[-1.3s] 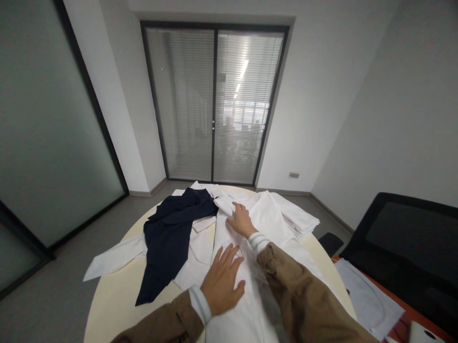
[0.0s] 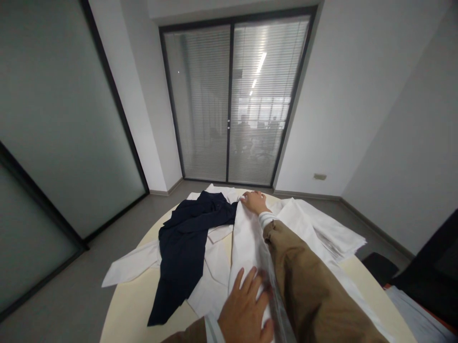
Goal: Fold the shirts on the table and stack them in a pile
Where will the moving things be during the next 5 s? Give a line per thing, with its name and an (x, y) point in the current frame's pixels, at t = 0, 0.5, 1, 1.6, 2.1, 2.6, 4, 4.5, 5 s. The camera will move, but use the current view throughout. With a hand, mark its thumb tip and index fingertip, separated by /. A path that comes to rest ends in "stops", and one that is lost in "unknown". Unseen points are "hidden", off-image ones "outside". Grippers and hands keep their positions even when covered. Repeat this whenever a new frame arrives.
white shirt: (253, 255) (252, 254) (263, 265) (291, 296) (304, 313) (308, 316) (284, 325) (280, 310) (267, 289)
left hand: (278, 331)/(273, 294) (277, 332)/(273, 293) (272, 328)/(278, 292) outside/(289, 342) outside outside/(293, 318) outside/(280, 339) (266, 317)/(275, 292) (231, 267)/(237, 252)
right hand: (241, 199)/(243, 196) (248, 190)/(249, 187) (256, 213)/(257, 207) (267, 243)/(272, 245) (336, 273)/(352, 279) (339, 286)/(353, 289) (286, 323)/(277, 295) (281, 274)/(274, 261) (285, 249)/(277, 237)

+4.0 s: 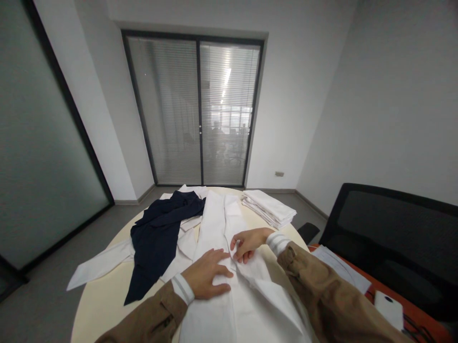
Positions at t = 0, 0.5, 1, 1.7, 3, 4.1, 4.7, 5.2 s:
white shirt: (235, 267) (234, 262) (229, 255) (229, 252) (225, 258) stops
left hand: (228, 292)/(233, 277) (223, 266)/(230, 250) (200, 244)/(206, 232) (225, 263)/(238, 243) (253, 315)/(249, 313) (252, 324)/(254, 319) (232, 301)/(241, 309) outside
right hand: (234, 262)/(232, 253) (237, 240)/(233, 232) (243, 225)/(238, 218) (238, 223)/(237, 217) (244, 233)/(241, 228) stops

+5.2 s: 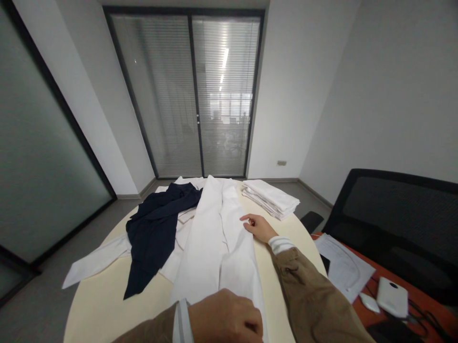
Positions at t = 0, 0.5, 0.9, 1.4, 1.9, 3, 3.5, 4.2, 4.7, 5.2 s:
left hand: outside (247, 309)/(265, 314) outside (234, 341)/(243, 337) outside (237, 339)/(241, 337) (199, 223)/(199, 226) (199, 219)/(198, 217) (198, 221)/(197, 217) (195, 220)/(196, 220)
right hand: (245, 225)/(240, 221) (245, 225)/(241, 221) (245, 225)/(240, 220) (234, 231)/(228, 227) (228, 230)/(226, 229) (229, 244)/(221, 226) (225, 228)/(224, 230) (219, 212)/(223, 214) (219, 214)/(217, 195) (230, 220)/(225, 220)

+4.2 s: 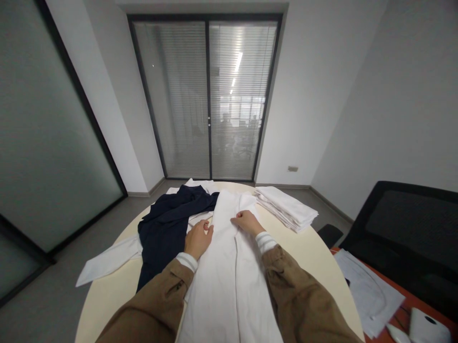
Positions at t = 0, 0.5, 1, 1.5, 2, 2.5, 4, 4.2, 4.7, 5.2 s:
white shirt: (231, 259) (231, 257) (231, 258) (232, 257) (235, 254) (236, 249) (235, 251) (235, 252) (235, 254) (232, 251)
left hand: (211, 226)/(209, 224) (209, 228)/(209, 224) (207, 227)/(208, 226) (224, 235)/(226, 230) (240, 281)/(253, 262) (240, 282)/(254, 260) (237, 283)/(252, 255) (239, 279)/(249, 251) (244, 282)/(250, 253) (242, 281)/(250, 252)
right hand: (232, 220)/(236, 222) (232, 222)/(230, 202) (243, 229)/(237, 229) (238, 225)/(235, 224) (255, 208)/(254, 203) (255, 199)/(254, 198) (238, 209)/(237, 209) (239, 214)/(235, 208) (240, 218)/(243, 208) (231, 205)/(236, 209)

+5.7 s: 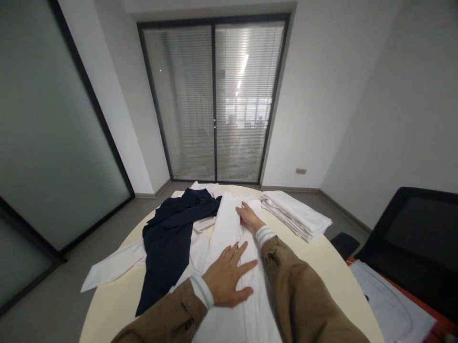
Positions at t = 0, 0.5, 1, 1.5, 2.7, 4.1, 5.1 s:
white shirt: (236, 261) (235, 262) (237, 263) (242, 270) stops
left hand: (248, 296)/(258, 262) (249, 297)/(257, 262) (249, 293)/(256, 259) (233, 253)/(229, 233) (223, 224)/(224, 220) (229, 232)/(228, 217) (229, 233)/(226, 216)
right hand: (235, 208)/(236, 203) (238, 205)/(243, 197) (234, 222)/(233, 211) unknown

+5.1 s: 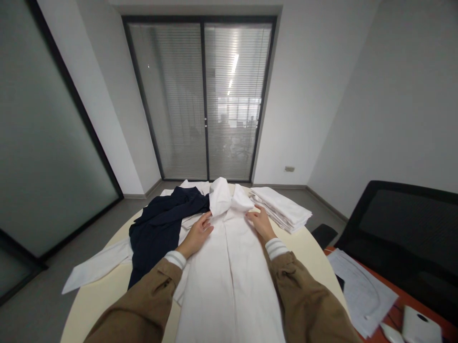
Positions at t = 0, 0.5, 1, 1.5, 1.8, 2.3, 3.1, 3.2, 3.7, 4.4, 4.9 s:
white shirt: (228, 259) (227, 259) (230, 270) (232, 277) (233, 280) (237, 277) (240, 282) (241, 284) (244, 284) (240, 277) (242, 268)
left hand: (215, 227)/(213, 211) (215, 223)/(214, 212) (203, 236)/(207, 236) (206, 238)/(205, 234) (204, 250)/(202, 232) (215, 236)/(214, 225) (214, 266)/(218, 249) (214, 261)/(216, 255) (208, 264)/(210, 262) (213, 232)/(208, 213) (216, 245)/(212, 227)

